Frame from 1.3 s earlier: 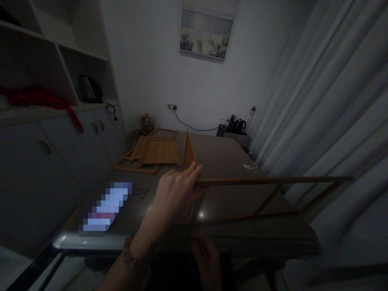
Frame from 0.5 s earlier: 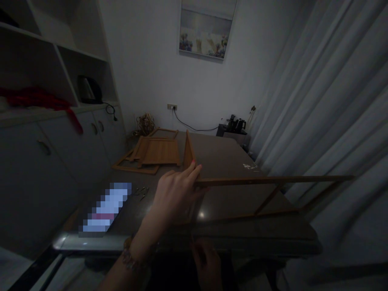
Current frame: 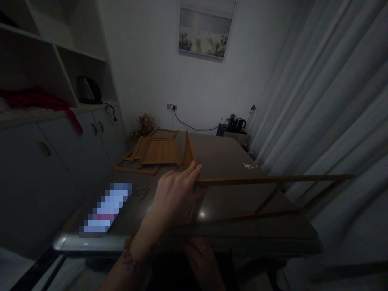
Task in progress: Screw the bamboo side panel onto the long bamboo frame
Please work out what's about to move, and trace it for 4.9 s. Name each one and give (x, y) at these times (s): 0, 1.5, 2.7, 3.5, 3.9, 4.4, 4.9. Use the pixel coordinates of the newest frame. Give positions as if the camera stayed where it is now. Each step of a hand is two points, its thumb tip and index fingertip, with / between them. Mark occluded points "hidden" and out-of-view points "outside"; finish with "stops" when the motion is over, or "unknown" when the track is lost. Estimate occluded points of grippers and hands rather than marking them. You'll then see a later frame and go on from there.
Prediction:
right hand: (186, 250)/(178, 248) (194, 247)/(187, 243) (188, 249)/(179, 243) (186, 251)/(181, 242) (192, 248)/(184, 238) (193, 256)/(187, 247) (193, 252)/(187, 240)

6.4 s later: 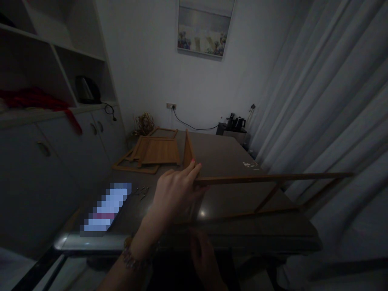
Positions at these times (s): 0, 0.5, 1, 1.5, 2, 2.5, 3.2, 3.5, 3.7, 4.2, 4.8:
right hand: (195, 242)/(190, 232) (195, 244)/(197, 246) (192, 244)/(193, 235) (188, 246)/(184, 243) (189, 249)/(183, 235) (194, 245)/(187, 234) (192, 249)/(186, 241) (192, 245)/(186, 237) (191, 244)/(185, 240) (188, 249)/(184, 240) (196, 243)/(191, 230)

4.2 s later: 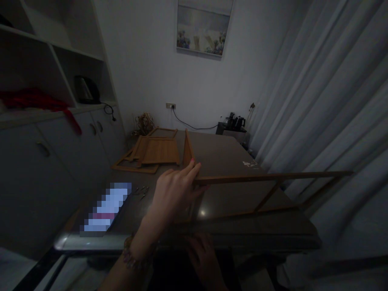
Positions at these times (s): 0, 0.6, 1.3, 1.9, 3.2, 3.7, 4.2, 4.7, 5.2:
right hand: (188, 248)/(185, 239) (196, 242)/(191, 230) (192, 246)/(187, 238) (191, 244)/(187, 236) (197, 241)/(191, 229) (194, 244)/(196, 243) (192, 238)/(189, 246) (189, 248)/(187, 239) (193, 240)/(190, 229)

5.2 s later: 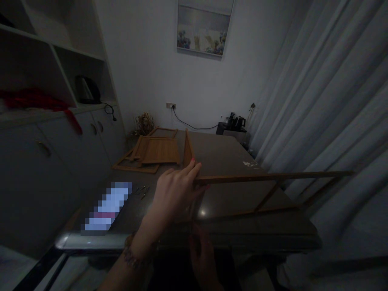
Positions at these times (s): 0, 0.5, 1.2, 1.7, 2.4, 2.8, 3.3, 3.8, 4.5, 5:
right hand: (194, 239)/(191, 228) (194, 240)/(190, 229) (198, 234)/(193, 229) (199, 235)/(194, 228) (190, 237)/(191, 235) (189, 244)/(191, 237) (197, 235)/(196, 232) (192, 241)/(193, 234) (189, 244)/(182, 233) (190, 242)/(191, 228)

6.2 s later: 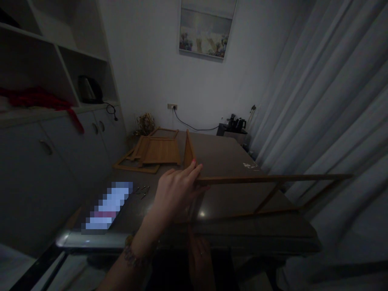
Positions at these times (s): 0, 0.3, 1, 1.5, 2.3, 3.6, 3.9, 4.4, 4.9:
right hand: (194, 248)/(190, 230) (194, 245)/(193, 231) (195, 248)/(190, 231) (195, 246)/(186, 234) (198, 244)/(187, 231) (193, 246)/(185, 239) (193, 243)/(188, 238) (191, 249)/(188, 240) (195, 241)/(191, 231)

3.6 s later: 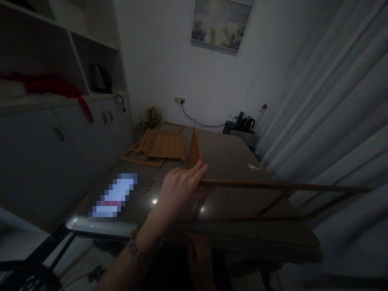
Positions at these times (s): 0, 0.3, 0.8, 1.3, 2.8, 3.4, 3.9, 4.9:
right hand: (193, 242)/(185, 235) (193, 240)/(188, 234) (190, 245)/(187, 236) (195, 238)/(191, 228) (188, 244)/(187, 233) (193, 237)/(190, 225) (195, 237)/(192, 228) (198, 235)/(187, 229)

